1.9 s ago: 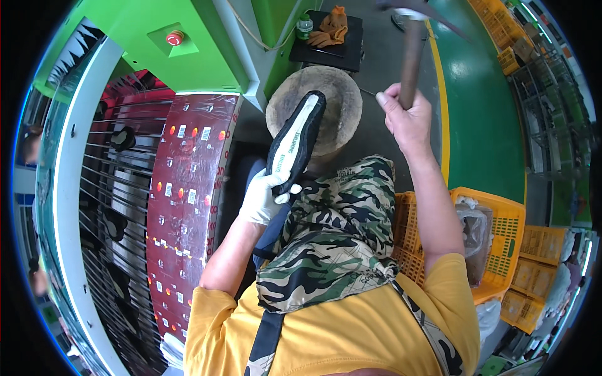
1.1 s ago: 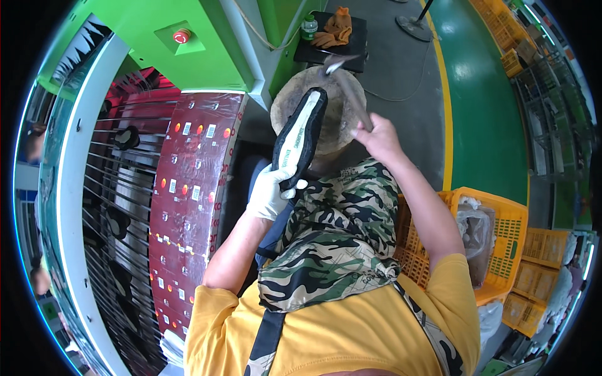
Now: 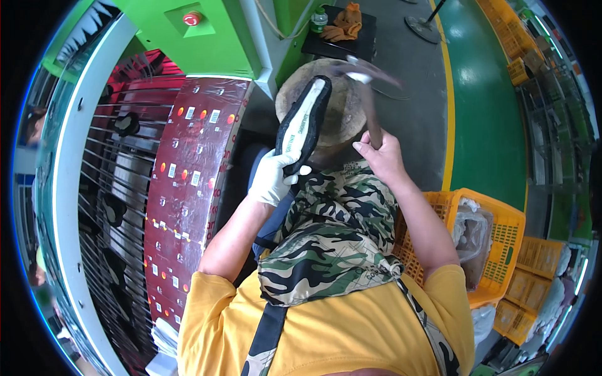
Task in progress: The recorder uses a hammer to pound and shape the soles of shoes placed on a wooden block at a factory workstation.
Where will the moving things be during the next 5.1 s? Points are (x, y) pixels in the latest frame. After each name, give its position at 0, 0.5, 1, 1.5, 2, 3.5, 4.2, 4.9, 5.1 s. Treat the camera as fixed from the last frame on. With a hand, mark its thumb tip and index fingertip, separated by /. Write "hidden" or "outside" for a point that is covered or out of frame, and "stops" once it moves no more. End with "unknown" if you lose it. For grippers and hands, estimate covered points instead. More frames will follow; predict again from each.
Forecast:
hammer with wooden handle: (368, 105) (359, 116) (367, 123) (373, 128) (365, 129) (395, 49) (389, 38) (380, 38) (391, 46)
black shoe with white insole: (303, 126) (281, 136) (142, 184) (121, 178) stops
black shoe with white insole: (126, 124) (126, 124) (126, 124) (126, 124) (130, 135) (330, 81) (329, 76) (340, 75) (340, 73)
left hand: (293, 156)/(298, 148) (290, 157)/(294, 150) (156, 197)/(161, 182) (126, 161)/(143, 153) (143, 122)/(143, 122) (338, 54)/(328, 38) (340, 60)/(342, 45) (353, 61)/(349, 46) (358, 64)/(352, 45)
right hand: (355, 146)/(363, 148) (357, 150)/(363, 149) (364, 156)/(369, 155) (368, 161)/(373, 158) (360, 163)/(364, 161) (388, 91)/(397, 93) (400, 88)/(418, 86) (400, 82)/(417, 77) (405, 90)/(421, 89)

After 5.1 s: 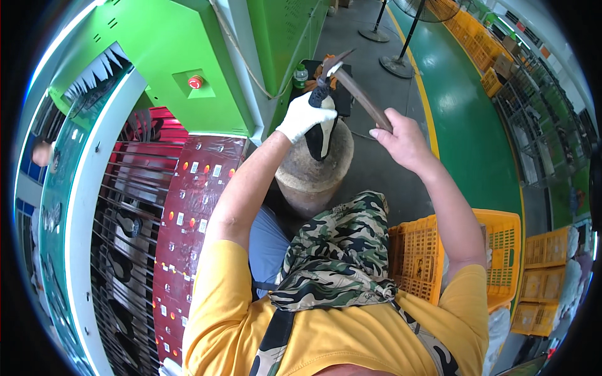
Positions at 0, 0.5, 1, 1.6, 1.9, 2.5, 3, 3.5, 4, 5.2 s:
hammer with wooden handle: (358, 95) (368, 136) (419, 97) (343, 171) (452, 113) (338, 178) (352, 156) (348, 177) (341, 156) (359, 140)
black shoe with white insole: (320, 125) (309, 159) (312, 214) (317, 217) (312, 218) (314, 218) (312, 220) (313, 219) (283, 160) (312, 194)
left hand: (334, 115)/(328, 97) (312, 154)/(313, 142) (313, 205)/(318, 204) (317, 205)/(322, 205) (313, 206)/(319, 206) (317, 207)/(321, 207) (313, 207)/(317, 206) (315, 207)/(318, 206) (279, 168)/(273, 154) (315, 230)/(314, 211)
right hand: (374, 131)/(388, 127) (359, 168)/(363, 169) (376, 123)/(382, 121) (341, 206)/(344, 205) (412, 117)/(407, 115) (340, 214)/(342, 209) (349, 192)/(353, 187) (344, 204)/(347, 205) (342, 190)/(345, 183) (359, 180)/(364, 172)

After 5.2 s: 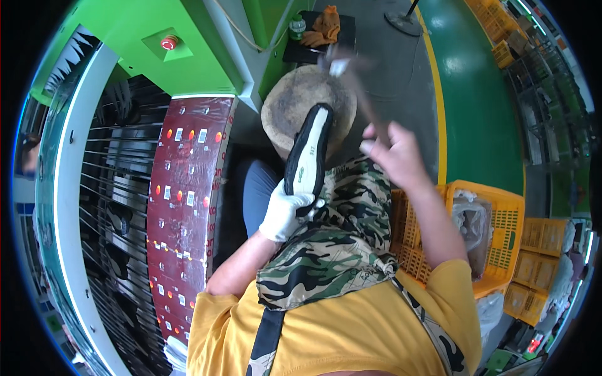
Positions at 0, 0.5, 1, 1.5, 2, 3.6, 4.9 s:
hammer with wooden handle: (363, 98) (403, 78) (410, 78) (390, 121) (358, 99) (338, 119) (344, 124)
black shoe with white insole: (309, 158) (303, 157) (301, 155) (298, 149) (293, 144) (288, 129) (122, 187)
left hand: (312, 199)/(311, 176) (308, 195)/(304, 177) (305, 190)/(302, 173) (302, 181)/(303, 165) (297, 176)/(297, 161) (286, 159)/(291, 146) (128, 175)/(137, 171)
right hand: (362, 144)/(369, 135) (383, 129)/(385, 119) (369, 128)/(372, 123) (353, 145)/(353, 141) (346, 140)/(350, 139) (335, 152)/(342, 154) (340, 154)/(343, 153)

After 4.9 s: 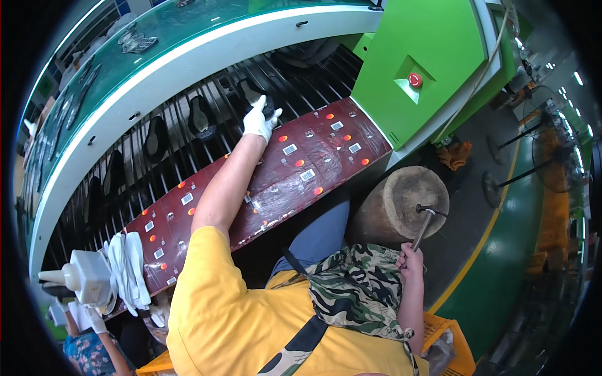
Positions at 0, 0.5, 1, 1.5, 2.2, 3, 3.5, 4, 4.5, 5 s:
hammer with wooden handle: (423, 228) (417, 238) (416, 237) (425, 230) (515, 203) (487, 192) (438, 227) (532, 228) (520, 233) (517, 244)
black shoe with white insole: (293, 58) (293, 58) (308, 87) (404, 186) (441, 195) (441, 191) (440, 180) (381, 241) stops
left hand: (263, 96)/(268, 102) (298, 67)/(296, 74) (313, 98)/(311, 95) (382, 183)/(380, 177) (450, 186)/(456, 176) (455, 189)/(457, 178) (440, 190)/(441, 168) (389, 234)/(388, 235) stops
right hand: (403, 244)/(405, 246) (394, 255)/(395, 255) (393, 249)/(394, 249) (410, 243)/(409, 246) (490, 224)/(489, 227) (473, 226)/(483, 228) (430, 241)/(437, 244) (503, 226)/(506, 227) (486, 227)/(488, 230) (484, 230)/(486, 230)

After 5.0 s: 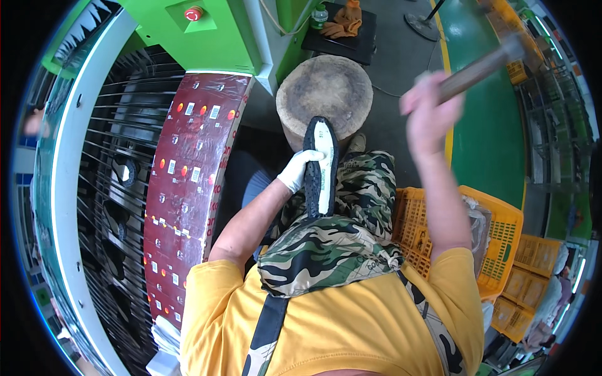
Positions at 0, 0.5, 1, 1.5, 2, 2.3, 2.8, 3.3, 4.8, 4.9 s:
hammer with wooden handle: (473, 73) (427, 93) (377, 111) (356, 131) (373, 125) (367, 107) (328, 130) (351, 120) (429, 49) (408, 57)
black shoe with white insole: (320, 167) (319, 168) (318, 170) (313, 173) (311, 171) (303, 155) (289, 84) (293, 91) (314, 123) (316, 122)
left hand: (320, 154)/(327, 156) (320, 157)/(324, 157) (320, 157)/(324, 160) (315, 158)/(320, 160) (312, 159)/(318, 159) (299, 134)/(307, 133) (275, 117)/(286, 103) (248, 108)/(261, 103) (306, 150)/(316, 140) (308, 150)/(318, 141)
right hand: (411, 82)/(416, 80) (388, 111)/(393, 108) (376, 132)/(383, 131) (360, 162)/(365, 161) (358, 159)/(364, 159) (364, 139)/(371, 142) (343, 158)/(352, 153) (350, 146)/(357, 148) (387, 73)/(395, 77) (383, 80)/(391, 83)

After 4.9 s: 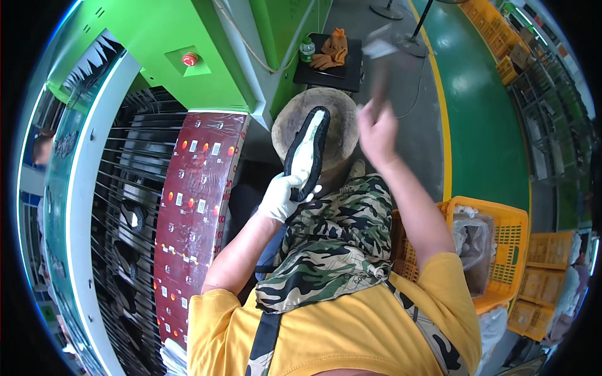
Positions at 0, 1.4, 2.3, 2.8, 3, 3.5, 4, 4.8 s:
hammer with wooden handle: (380, 80) (390, 92) (383, 111) (354, 125) (350, 111) (339, 128) (350, 139) (357, 143)
black shoe with white insole: (307, 153) (301, 147) (299, 146) (300, 145) (297, 146) (296, 146) (275, 163) (141, 163)
left hand: (301, 179)/(310, 170) (294, 171)/(302, 163) (292, 167)/(301, 162) (296, 169)/(303, 163) (293, 173)/(298, 166) (294, 170)/(301, 161) (278, 174)/(290, 174) (144, 160)/(149, 158)
right hand: (360, 106)/(369, 107) (358, 113)/(364, 118) (349, 137)/(352, 138) (344, 151)/(349, 154) (346, 155)/(352, 151) (335, 166)/(340, 162) (349, 170)/(354, 168) (351, 175)/(356, 172)

